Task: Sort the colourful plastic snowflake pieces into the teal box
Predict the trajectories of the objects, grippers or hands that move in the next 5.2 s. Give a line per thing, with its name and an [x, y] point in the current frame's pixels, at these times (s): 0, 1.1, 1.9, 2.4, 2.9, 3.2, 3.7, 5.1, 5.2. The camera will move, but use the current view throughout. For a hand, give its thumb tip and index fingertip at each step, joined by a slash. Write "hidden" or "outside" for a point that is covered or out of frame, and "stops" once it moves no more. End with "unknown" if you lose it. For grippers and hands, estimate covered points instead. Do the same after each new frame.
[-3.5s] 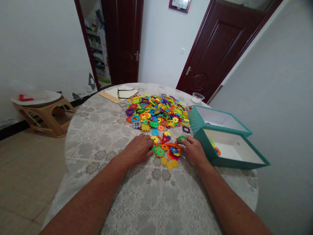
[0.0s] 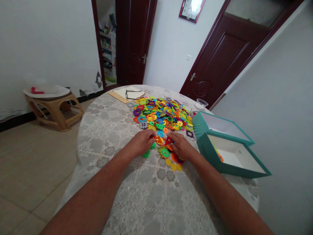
red triangular piece: [167, 140] [165, 149] [205, 109] hidden hidden hidden hidden hidden hidden
orange toothed piece: [159, 140] [168, 155] [207, 107] hidden hidden hidden hidden hidden hidden
red square piece: hidden hidden [175, 155] [175, 155] [175, 153] [175, 150] [167, 139] [162, 137] [165, 140]
blue round snowflake piece: [180, 153] [180, 153] [180, 153] [180, 153] [178, 151] [178, 150] [177, 147] [219, 146] hidden
left hand: [153, 140]/[155, 140] [163, 150]/[168, 147] [152, 142]/[154, 139] [144, 152]/[149, 146] [157, 148]/[158, 145] [168, 152]/[171, 146] [164, 142]/[161, 144] [158, 135]/[157, 137] [161, 139]/[160, 140]
right hand: [174, 144]/[167, 136] [172, 156]/[164, 151] [207, 99]/[208, 101] [188, 143]/[185, 140] [177, 157]/[174, 148] [177, 149]/[172, 149] [178, 148]/[174, 146] [225, 140]/[223, 137] [217, 139]/[215, 136]

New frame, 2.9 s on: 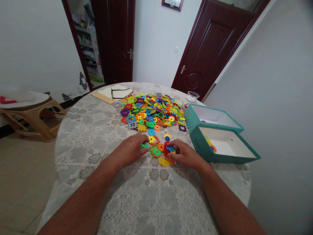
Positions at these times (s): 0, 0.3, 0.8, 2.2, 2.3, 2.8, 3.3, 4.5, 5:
red square piece: [167, 151] [165, 148] [155, 139] [150, 137] [154, 140] [169, 145] hidden hidden hidden
blue round snowflake piece: [170, 149] [169, 147] [168, 145] [210, 138] hidden hidden hidden hidden hidden
orange round snowflake piece: [161, 148] [161, 148] [161, 148] [161, 148] [161, 148] [161, 148] [161, 148] [167, 143] [207, 131]
olive green gear piece: [155, 151] [155, 151] [155, 151] [155, 151] [155, 151] [155, 151] [156, 151] [154, 147] [149, 140]
left hand: [147, 149]/[148, 145] [158, 152]/[162, 145] [153, 141]/[150, 144] [147, 135]/[146, 137] [150, 139]/[149, 140] [156, 152]/[157, 147] [155, 156]/[155, 147] [152, 148]/[156, 141] [145, 142]/[149, 136]
right hand: [169, 155]/[165, 146] [167, 148]/[163, 147] [168, 146]/[165, 144] [215, 132]/[213, 129] [207, 132]/[205, 128] [175, 145]/[171, 146] [202, 120]/[199, 115] [169, 142]/[167, 143] [208, 131]/[208, 135]

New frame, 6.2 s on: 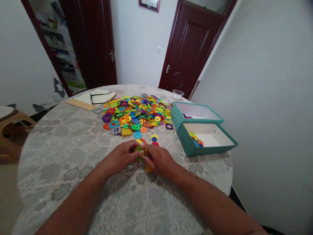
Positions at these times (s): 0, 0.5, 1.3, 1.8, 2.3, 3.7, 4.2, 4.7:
olive green gear piece: [139, 151] [138, 150] [152, 150] [151, 150] [147, 152] hidden hidden hidden
yellow snowflake piece: [140, 151] [195, 127] hidden hidden hidden hidden hidden hidden
yellow snowflake piece: hidden hidden [138, 143] hidden hidden [131, 154] stops
left hand: [145, 153]/[144, 153] [138, 148]/[135, 149] [139, 156]/[142, 149] [141, 153]/[140, 153] [143, 149]/[142, 154] [127, 159]/[128, 150] [126, 159]/[127, 152] [110, 158]/[115, 153]
right hand: [144, 159]/[140, 151] [192, 126]/[194, 120] [156, 151]/[153, 151] [155, 150]/[153, 152] [151, 152]/[144, 146] [156, 158]/[151, 151] [156, 160]/[157, 156] [162, 150]/[159, 153]

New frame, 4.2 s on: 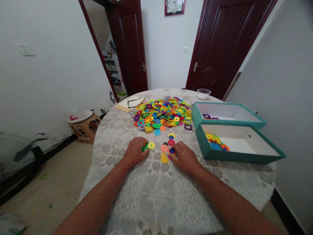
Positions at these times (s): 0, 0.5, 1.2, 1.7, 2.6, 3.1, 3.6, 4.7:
left hand: [147, 149]/[148, 144] [137, 145]/[140, 143] [137, 146]/[141, 143] [137, 146]/[141, 143] [142, 149]/[145, 146] [142, 149]/[145, 146] [144, 148]/[146, 146] [142, 150]/[146, 145]
right hand: [171, 154]/[172, 151] [176, 147]/[174, 149] [173, 157]/[172, 156] [173, 154]/[173, 154] stops

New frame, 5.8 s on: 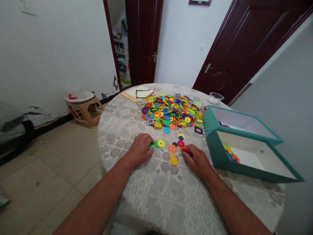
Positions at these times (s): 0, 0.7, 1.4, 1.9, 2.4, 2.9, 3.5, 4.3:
green snowflake piece: [156, 144] [156, 144] [158, 143] [160, 142] [171, 140] [183, 141] [229, 134] [234, 143]
green snowflake piece: [151, 147] [152, 146] [157, 147] [160, 144] [171, 141] [181, 142] [226, 134] hidden
stack of blue, pink and orange pieces: [186, 150] [187, 150] [188, 152] [187, 152] [189, 149] [187, 147] [231, 143] [231, 148]
yellow snowflake piece: [160, 144] [160, 144] [162, 143] [164, 142] [177, 143] [180, 146] [185, 150] [185, 150]
left hand: [151, 148]/[155, 145] [152, 149]/[153, 145] [158, 152]/[160, 144] [162, 149]/[161, 140] [173, 145]/[172, 144] [184, 146]/[186, 142] [173, 158]/[179, 145] [173, 152]/[177, 146]
right hand: [185, 152]/[183, 151] [185, 153]/[183, 153] [185, 154]/[185, 155] [185, 154]/[184, 155] [187, 150]/[185, 151] [183, 150]/[182, 148] [225, 141]/[226, 140] [227, 149]/[230, 147]

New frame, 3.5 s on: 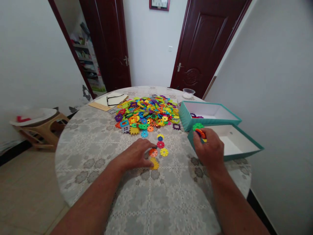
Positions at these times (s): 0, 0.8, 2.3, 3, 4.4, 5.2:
green snowflake piece: [199, 126] [206, 134] [212, 137] stops
green snowflake piece: [196, 127] hidden [207, 135] stops
yellow snowflake piece: [164, 152] [164, 152] [164, 150] [219, 162] [161, 146] [157, 146]
light orange snowflake piece: [154, 153] [155, 149] [158, 153] [156, 150] [152, 143] [152, 147]
dark yellow snowflake piece: [154, 161] [154, 161] [156, 155] [158, 153] [151, 144] [154, 147]
left hand: [153, 164]/[158, 149] [153, 157]/[157, 149] [156, 157]/[156, 155] [154, 151]/[154, 153] [154, 144]/[152, 147] [156, 148]/[151, 150]
right hand: [196, 134]/[197, 133] [201, 140]/[204, 138] [167, 155]/[165, 150] [222, 163]/[219, 163] [160, 147]/[162, 143] [157, 150]/[153, 147]

